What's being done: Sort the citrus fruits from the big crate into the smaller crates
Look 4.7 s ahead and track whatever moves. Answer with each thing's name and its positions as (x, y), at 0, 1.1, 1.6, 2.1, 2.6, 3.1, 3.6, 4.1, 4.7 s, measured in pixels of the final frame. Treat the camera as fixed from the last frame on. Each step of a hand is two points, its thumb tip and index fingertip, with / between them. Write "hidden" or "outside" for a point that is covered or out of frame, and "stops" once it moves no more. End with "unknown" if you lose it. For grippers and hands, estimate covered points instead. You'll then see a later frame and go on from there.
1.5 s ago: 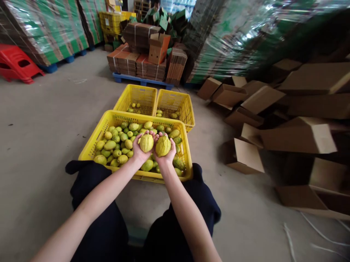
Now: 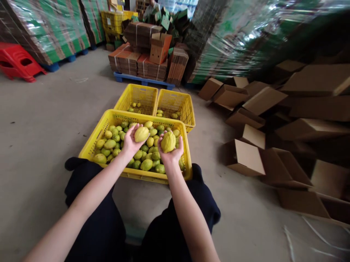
ridged yellow citrus fruit: (142, 135) (134, 102) stops
ridged yellow-green citrus fruit: (168, 142) (166, 157) (170, 132) (173, 110) hidden hidden hidden hidden hidden
green citrus fruit: hidden hidden hidden hidden hidden hidden (154, 146) (166, 139) (160, 142)
left hand: (136, 127)/(139, 126) (133, 150)/(131, 153) (126, 157)/(126, 155) (127, 157)/(127, 156) (125, 157)/(124, 155) (124, 157)/(122, 155) (123, 156)/(122, 155) (129, 158)/(126, 156) (143, 131)/(145, 134)
right hand: (179, 135)/(171, 132) (166, 146)/(166, 148) unknown

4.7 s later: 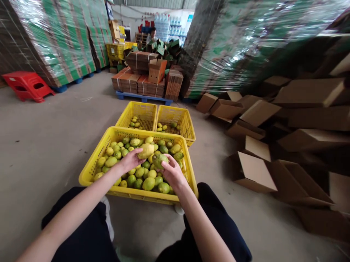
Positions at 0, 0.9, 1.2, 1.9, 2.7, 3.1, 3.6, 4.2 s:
yellow citrus fruit: (146, 151) (143, 152) (144, 151) (145, 157) (145, 149) (142, 153) stops
green citrus fruit: (160, 161) (159, 154) (159, 152) (159, 160) (160, 153) (155, 157) (157, 153) (158, 159)
left hand: (143, 149)/(145, 152) (150, 160)/(147, 148) (149, 159)/(148, 145) (145, 148)/(148, 152) (143, 149)/(145, 139) (148, 151)/(145, 147) (136, 145)/(143, 144) (136, 144)/(143, 144)
right hand: (162, 162)/(163, 157) (153, 159)/(161, 148) (154, 158)/(159, 147) (161, 150)/(159, 160) (158, 156)/(163, 146) (154, 153)/(154, 151) (161, 151)/(160, 150) (161, 149)/(159, 151)

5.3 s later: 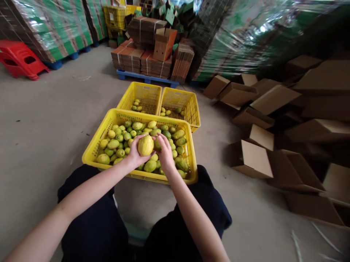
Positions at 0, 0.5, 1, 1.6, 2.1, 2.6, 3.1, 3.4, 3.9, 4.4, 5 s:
yellow citrus fruit: (145, 146) (151, 151) (167, 138) (163, 140) (161, 150) (167, 139) (163, 143) (163, 146) (167, 145) (167, 142) (170, 143)
green citrus fruit: (158, 143) (152, 140) (145, 133) (148, 138) (145, 146) (151, 137) (143, 137) (144, 139) (142, 138) (141, 139) (139, 137)
left hand: (146, 135)/(150, 135) (152, 134)/(160, 137) (150, 136)/(148, 127) (154, 144)/(151, 132) (148, 134)/(151, 144) (156, 146)/(152, 131) (145, 127)/(147, 130) (144, 126)/(148, 131) (142, 126)/(145, 130) (139, 129)/(143, 131) (138, 129)/(143, 130)
right hand: (157, 137)/(155, 135) (141, 151)/(147, 145) (164, 140)/(168, 132) (157, 144)/(164, 133) (161, 137)/(156, 146) (160, 141)/(168, 132) (171, 130)/(158, 136) (173, 130)/(159, 138) (171, 132)/(165, 136) (172, 132)/(164, 135) (179, 134)/(169, 136)

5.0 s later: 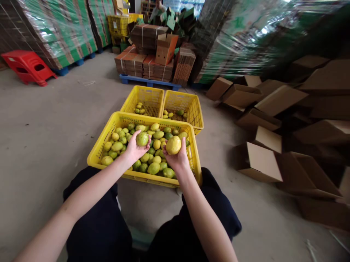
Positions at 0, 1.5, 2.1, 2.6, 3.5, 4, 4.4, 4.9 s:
yellow citrus fruit: (173, 145) (172, 142) (170, 142) (166, 139) (164, 143) (166, 145) (166, 152) (170, 146)
green citrus fruit: (142, 139) (155, 141) (155, 136) (151, 138) (151, 137) (154, 140) (149, 146) (148, 143)
left hand: (141, 131)/(146, 132) (157, 148)/(151, 133) (150, 140)/(149, 130) (151, 139)/(149, 132) (149, 136)/(150, 136) (148, 137)/(152, 131) (152, 138)/(156, 141) (145, 134)/(153, 129)
right hand: (182, 136)/(172, 139) (165, 148)/(174, 135) (168, 150)/(176, 137) (171, 145)/(171, 136) (168, 143)/(165, 141) (168, 141)/(167, 140) (168, 142)/(162, 146) (179, 137)/(172, 133)

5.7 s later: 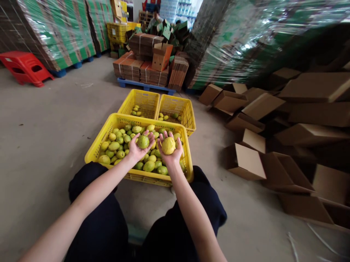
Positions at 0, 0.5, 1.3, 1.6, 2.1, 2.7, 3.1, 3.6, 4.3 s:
yellow citrus fruit: (168, 146) (171, 147) (177, 147) (178, 149) (175, 151) (159, 175) (165, 112) (165, 112) hidden
green citrus fruit: (143, 142) (143, 143) (155, 187) (147, 199) hidden hidden hidden hidden hidden
left hand: (141, 134)/(147, 130) (141, 135)/(146, 130) (157, 188)/(160, 193) (157, 199)/(153, 199) (150, 154)/(150, 151) (141, 149)/(135, 157) (135, 152)/(133, 155) (131, 156)/(129, 155) (146, 156)/(148, 135)
right hand: (177, 137)/(171, 134) (178, 137)/(173, 135) (181, 140)/(180, 137) (182, 143)/(180, 138) (177, 143)/(174, 140) (152, 168)/(152, 168) (170, 130)/(173, 130) (166, 149)/(165, 145) (142, 144)/(146, 139)

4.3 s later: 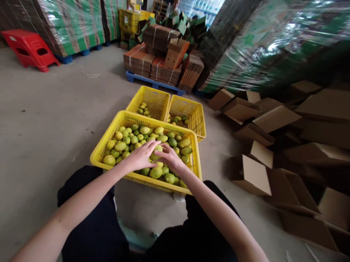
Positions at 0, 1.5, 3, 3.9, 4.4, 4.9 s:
pale yellow-green citrus fruit: (147, 151) (159, 137) (156, 143) (162, 138) (157, 142) hidden
large light green citrus fruit: (157, 152) (175, 142) (172, 148) (176, 138) (172, 146) (170, 146)
left hand: (157, 165)/(161, 142) (163, 143)/(160, 127) (157, 132)/(161, 139) (159, 138)/(160, 129) (160, 135)/(158, 137) unknown
right hand: (154, 152)/(158, 146) (170, 148)/(179, 134) (175, 143)/(168, 144) (180, 141)/(178, 133) (172, 139)/(170, 141) (176, 136)/(169, 138)

